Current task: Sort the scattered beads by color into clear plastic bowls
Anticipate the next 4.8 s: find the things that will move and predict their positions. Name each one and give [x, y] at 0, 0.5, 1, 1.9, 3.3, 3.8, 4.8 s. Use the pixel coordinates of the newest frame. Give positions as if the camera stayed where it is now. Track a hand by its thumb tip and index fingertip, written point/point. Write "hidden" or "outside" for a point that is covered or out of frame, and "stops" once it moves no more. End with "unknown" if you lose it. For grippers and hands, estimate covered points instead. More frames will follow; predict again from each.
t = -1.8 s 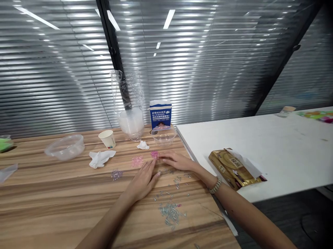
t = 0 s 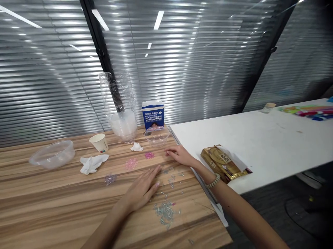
left hand: [159, 184]/[161, 167] [159, 182]/[161, 166] [164, 185]/[165, 166] [166, 185]/[171, 169] [149, 168]/[154, 171] [157, 176]/[158, 168] [163, 175]/[167, 170]
right hand: [168, 152]/[163, 152] [168, 156]/[163, 156] [172, 152]/[167, 151] [168, 166]/[164, 155] [165, 160]/[163, 160] [158, 172]/[156, 172] [163, 154]/[161, 156]

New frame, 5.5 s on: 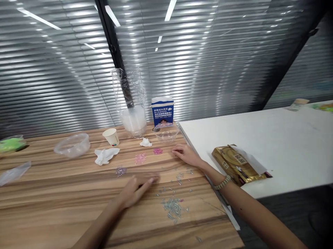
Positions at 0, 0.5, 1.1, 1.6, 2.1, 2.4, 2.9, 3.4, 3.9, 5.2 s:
left hand: [153, 181]/[161, 178] [163, 178]/[167, 167] [164, 182]/[173, 176] [164, 186]/[172, 180] [165, 190]/[175, 192] [166, 193]/[176, 193] [170, 191]/[176, 175] [174, 196]/[181, 181] [171, 194]/[178, 176] [172, 198]/[180, 180]
right hand: [173, 151]/[170, 153] [173, 150]/[170, 152] [173, 150]/[170, 152] [173, 150]/[170, 152] [173, 150]/[170, 151] [173, 150]/[170, 151] [174, 150]/[170, 152] [173, 150]/[170, 150] [189, 180]/[181, 174] [188, 182]/[187, 182]

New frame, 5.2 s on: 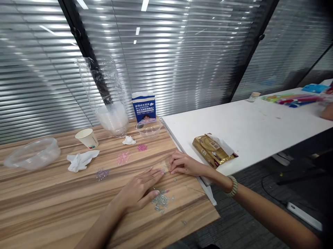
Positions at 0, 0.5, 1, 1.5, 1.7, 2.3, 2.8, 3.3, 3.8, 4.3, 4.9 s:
left hand: [158, 192]/[165, 174] [153, 188]/[158, 172] [157, 194]/[164, 178] [145, 177]/[153, 168] [146, 181]/[155, 174] [145, 176]/[152, 168] [153, 180]/[157, 165] [154, 179]/[158, 162] [149, 183]/[156, 169] [117, 200]/[123, 179] [155, 214]/[166, 191]
right hand: [172, 174]/[172, 174] [171, 170]/[172, 170] [164, 160]/[165, 161] [165, 160]/[163, 157] [165, 163]/[161, 158] [154, 166]/[152, 166] [156, 144]/[154, 145] [159, 140]/[157, 142] [160, 142]/[158, 144] stops

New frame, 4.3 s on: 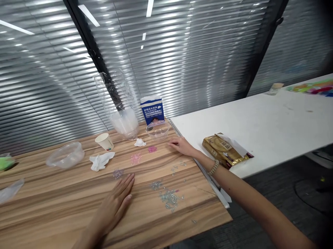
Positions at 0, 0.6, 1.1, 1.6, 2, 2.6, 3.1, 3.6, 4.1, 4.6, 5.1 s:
light blue beads: [168, 198] [168, 198] [168, 198] [168, 198] [168, 198] [168, 196] [173, 198] [173, 203] [167, 201] [170, 200] [167, 195]
left hand: [131, 196]/[136, 178] [165, 211]/[174, 189] [172, 205]/[181, 186] [159, 180]/[164, 169] [157, 162]/[158, 152] [157, 191]/[160, 174] [171, 194]/[172, 174] [178, 195]/[184, 181] [165, 189]/[172, 176] [170, 188]/[179, 176] [158, 172]/[168, 168]
right hand: [169, 144]/[167, 146] [170, 143]/[168, 146] [169, 143]/[168, 145] [169, 144]/[167, 145] [169, 143]/[167, 145] [172, 181]/[160, 174] [187, 180]/[185, 177] [176, 164]/[176, 167] [151, 158]/[148, 157] [188, 221]/[175, 174] [188, 166]/[178, 162]

